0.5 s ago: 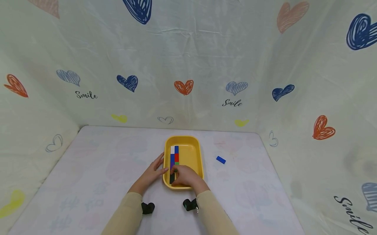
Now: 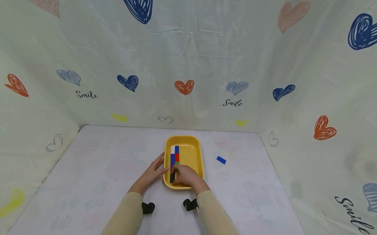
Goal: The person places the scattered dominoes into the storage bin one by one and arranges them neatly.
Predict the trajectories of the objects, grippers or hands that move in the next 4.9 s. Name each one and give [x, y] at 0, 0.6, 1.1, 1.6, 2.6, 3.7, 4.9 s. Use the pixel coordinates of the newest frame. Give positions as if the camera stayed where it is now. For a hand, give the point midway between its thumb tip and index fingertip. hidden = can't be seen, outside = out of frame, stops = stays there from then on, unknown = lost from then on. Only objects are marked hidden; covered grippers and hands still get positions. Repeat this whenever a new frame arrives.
right hand: [168, 181] [168, 181] [169, 174] [190, 162] [219, 166] [222, 163] [220, 169]

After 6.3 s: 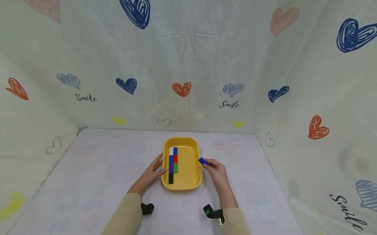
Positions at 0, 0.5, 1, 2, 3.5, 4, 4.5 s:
blue domino: [203, 162] [190, 164] [180, 166] [176, 177] stops
right hand: [202, 163] [189, 163] [177, 167] [172, 179] [171, 183] stops

